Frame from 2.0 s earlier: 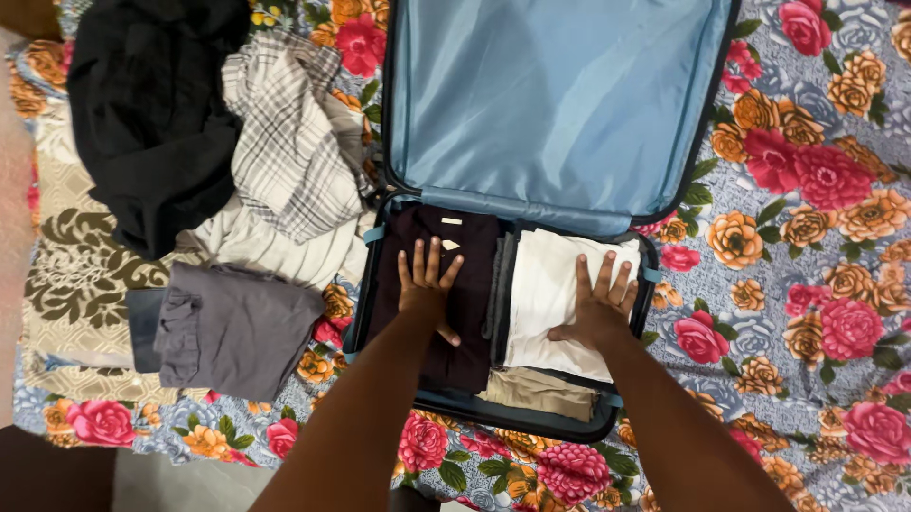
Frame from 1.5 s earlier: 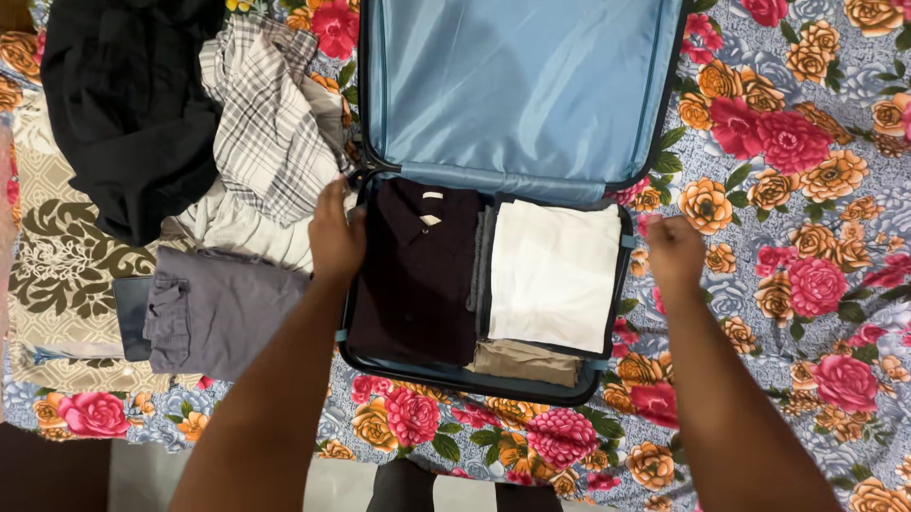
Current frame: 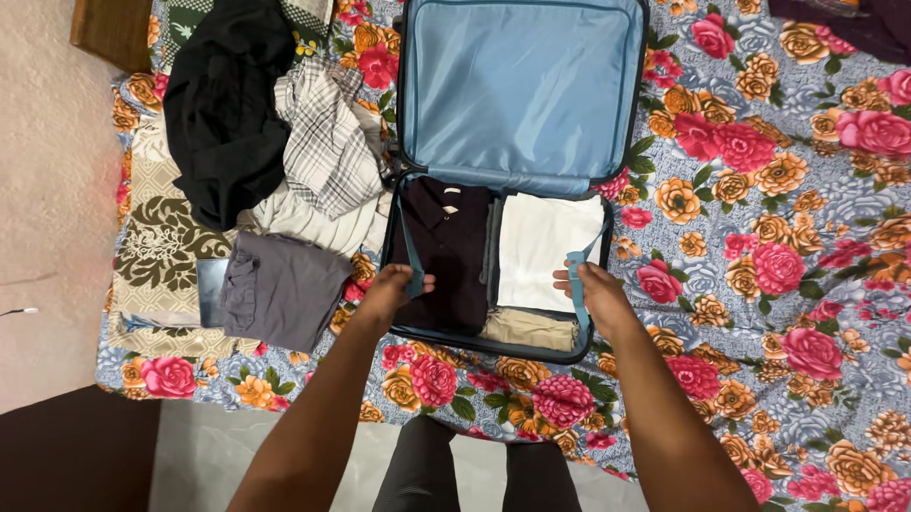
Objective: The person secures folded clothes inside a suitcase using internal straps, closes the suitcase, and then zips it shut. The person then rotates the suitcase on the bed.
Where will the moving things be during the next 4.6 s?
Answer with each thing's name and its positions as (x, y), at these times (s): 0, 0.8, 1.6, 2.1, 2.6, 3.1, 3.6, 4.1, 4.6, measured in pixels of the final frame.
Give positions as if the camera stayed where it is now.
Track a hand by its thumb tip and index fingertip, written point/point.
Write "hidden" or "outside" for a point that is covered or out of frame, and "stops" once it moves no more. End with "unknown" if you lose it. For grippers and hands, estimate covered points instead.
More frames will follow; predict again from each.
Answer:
blue luggage strap with buckle: (414, 270) (406, 254) (432, 272) (426, 285) (429, 273) (430, 276) (434, 279) (439, 281) (430, 287)
blue luggage strap with buckle: (578, 270) (562, 272) (553, 270) (549, 271) (546, 273) (544, 274) stops
left hand: (410, 273)/(415, 269) (411, 263)/(406, 258) (417, 269)/(433, 263) (438, 294)/(443, 290) (433, 265)/(441, 275) (437, 284)/(442, 271) (437, 285)/(445, 275) (441, 280)/(449, 263) (437, 282)/(443, 278)
right hand: (582, 264)/(566, 264) (557, 271)/(562, 266) (551, 271)/(546, 269) (548, 272)/(549, 271) (547, 275)/(541, 273) stops

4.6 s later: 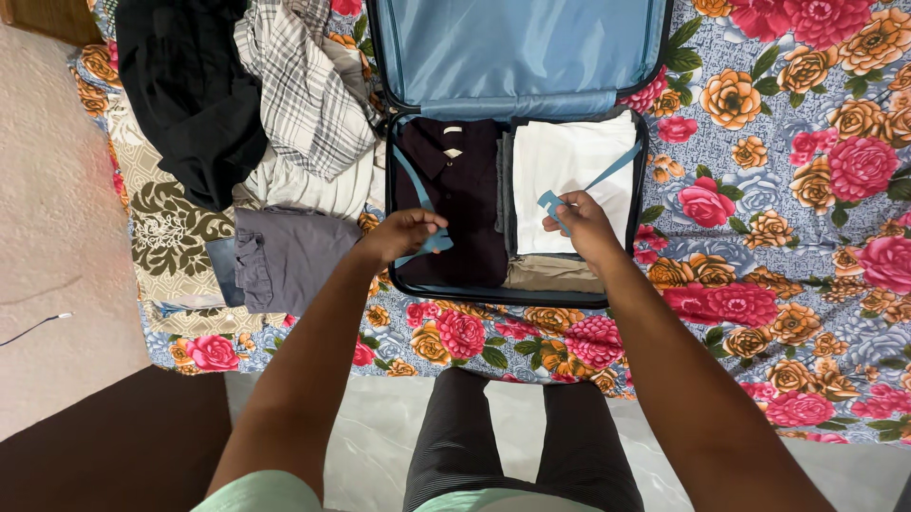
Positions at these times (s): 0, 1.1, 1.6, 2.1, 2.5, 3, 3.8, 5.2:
gray hard-shell suitcase with blue lining: (518, 125) (518, 125) (518, 125) (518, 125) (518, 125) (518, 125) (518, 125) (489, 103)
blue luggage strap with buckle: (434, 232) (479, 209) (477, 210) (474, 206) (477, 206) (470, 203) stops
blue luggage strap with buckle: (558, 209) (523, 212) (521, 214) (518, 210) (525, 210) (519, 203) stops
left hand: (438, 228)/(445, 222) (493, 205)/(497, 217) (490, 205)/(497, 210) (483, 196)/(493, 205) (493, 207)/(486, 203) (469, 237)/(469, 195) (476, 246)/(483, 193) outside
right hand: (560, 207)/(556, 204) (512, 209)/(505, 210) (506, 214)/(499, 212) (506, 215)/(498, 206) (508, 216)/(511, 212) (521, 233)/(534, 190) (527, 248)/(538, 168) (517, 235)/(534, 161)

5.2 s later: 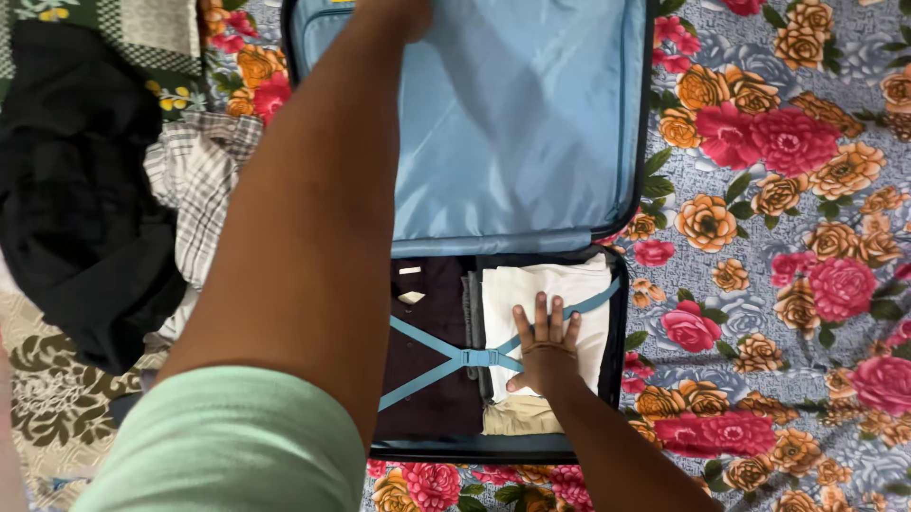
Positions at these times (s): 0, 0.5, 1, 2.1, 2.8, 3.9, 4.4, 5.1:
gray hard-shell suitcase with blue lining: (467, 245) (472, 249) (479, 271) (477, 320) (466, 321) (466, 316) (463, 328) (533, 333)
left hand: (428, 23)/(421, 12) (404, 50)/(400, 37) (338, 139)/(337, 112) outside (331, 459)/(300, 440) (307, 357)/(314, 348) (297, 335)/(332, 332) (347, 348)/(386, 343)
right hand: (509, 391)/(519, 306) (511, 393)/(521, 305) (511, 387)/(514, 293) (657, 426)/(609, 409) (604, 404)/(631, 385) (591, 347)/(607, 338) (625, 330)/(585, 322) (741, 331)/(680, 328)

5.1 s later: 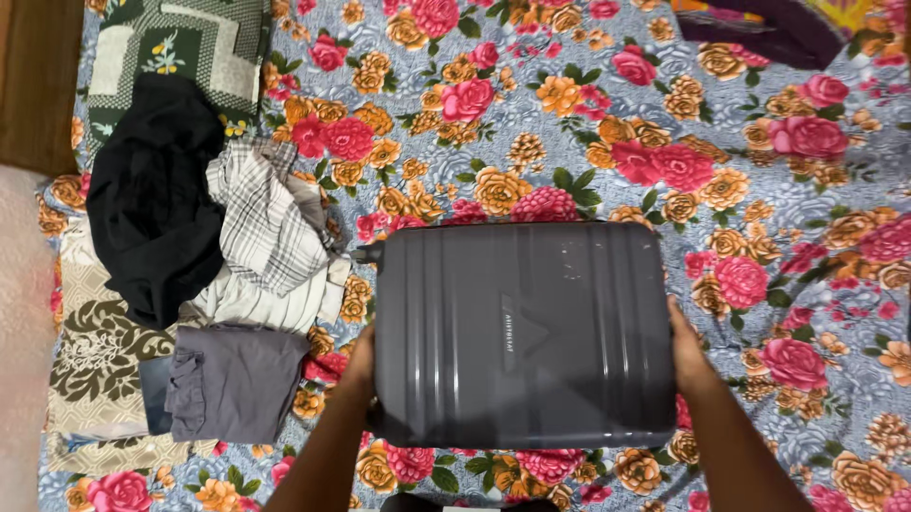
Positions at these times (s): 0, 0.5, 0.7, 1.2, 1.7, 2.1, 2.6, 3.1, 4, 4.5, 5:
gray hard-shell suitcase with blue lining: (522, 334) (570, 325) (568, 329) (580, 330) (571, 328) (572, 323) (564, 317) (554, 323) (560, 329) stops
left hand: (374, 316)/(403, 323) (432, 302)/(424, 306) (482, 304)/(434, 298) (493, 305)/(442, 302) (486, 305)/(437, 302) (473, 284)/(433, 279) (464, 215)/(441, 224) (436, 222)/(430, 223) (434, 235)/(430, 242) (417, 249)/(412, 241) (409, 282)/(409, 270)
right hand: (672, 297)/(634, 309) (703, 298)/(683, 306) (681, 312)/(686, 327) (692, 312)/(699, 319) (683, 317)/(690, 326) (673, 284)/(684, 279) (621, 218)/(647, 222) (635, 212)/(641, 213) (673, 296)/(675, 302) stops

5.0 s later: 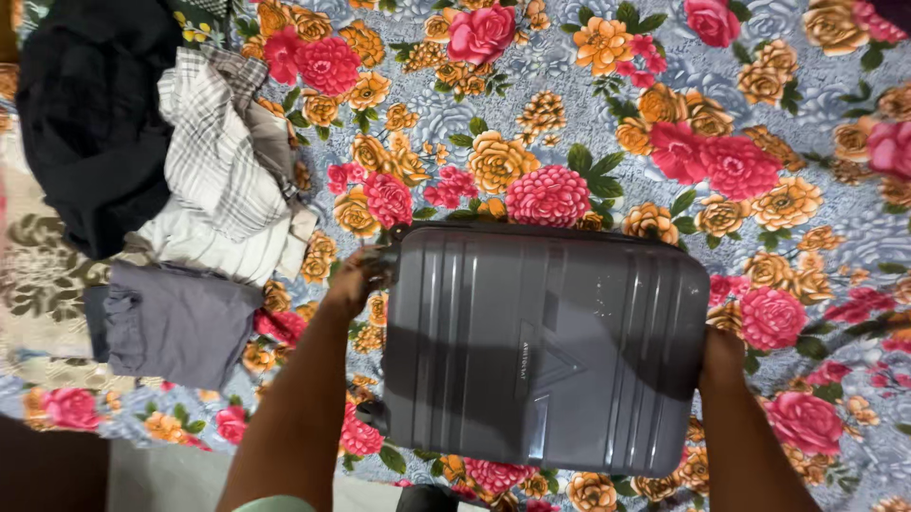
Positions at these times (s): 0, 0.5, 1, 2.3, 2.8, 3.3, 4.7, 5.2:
gray hard-shell suitcase with blue lining: (541, 350) (546, 345) (546, 347) (564, 327) (571, 324) (563, 321) (556, 314) (561, 310)
left hand: (378, 265)/(381, 251) (376, 359)/(381, 355) (390, 437)/(388, 433) (395, 432)/(397, 428) (387, 435)/(387, 434) (386, 444)/(388, 440) (507, 455)/(510, 444) (518, 461)/(521, 446)
right hand: (686, 334)/(685, 336) (681, 373)/(680, 374) (638, 455)/(634, 453) (435, 435)/(439, 430) (433, 424)/(432, 428) (526, 462)/(532, 460) (371, 414)/(351, 393) (572, 478)/(576, 469)

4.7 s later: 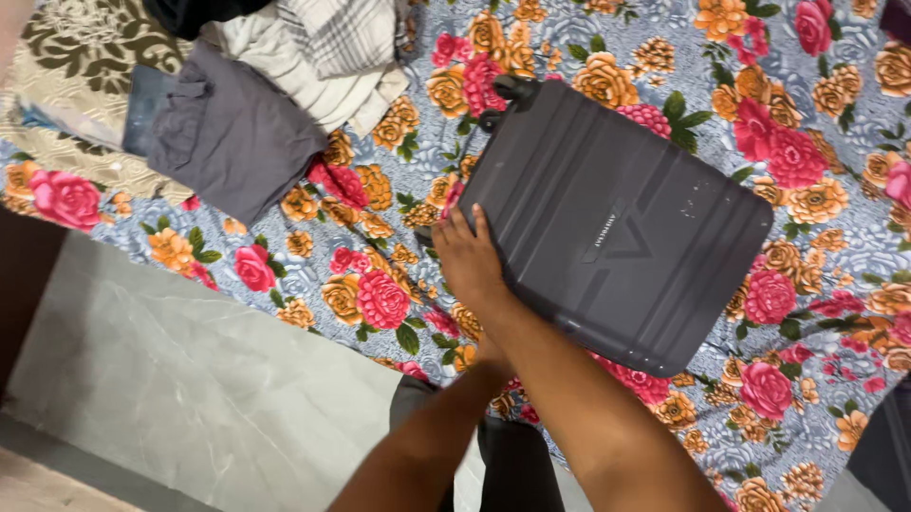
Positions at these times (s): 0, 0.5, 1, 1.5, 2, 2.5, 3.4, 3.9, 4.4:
gray hard-shell suitcase with blue lining: (613, 228) (600, 241) (595, 239) (597, 233) (608, 227) (575, 269) (570, 292) (582, 291) (587, 296)
left hand: (527, 345)/(530, 338) (531, 356)/(534, 347) (533, 359)/(534, 351) (535, 352)/(539, 343) (418, 246)/(427, 247) (436, 266)/(430, 259) (489, 253)/(443, 191) (495, 271)/(499, 208) (537, 323)/(587, 293)
right hand: (444, 251)/(434, 224) (581, 376)/(584, 371) (565, 342)/(580, 338) (549, 337)/(543, 334) (701, 373)/(665, 367) (695, 363)/(672, 360) (720, 344)/(736, 336) (679, 330)/(765, 321) (605, 359)/(643, 310)

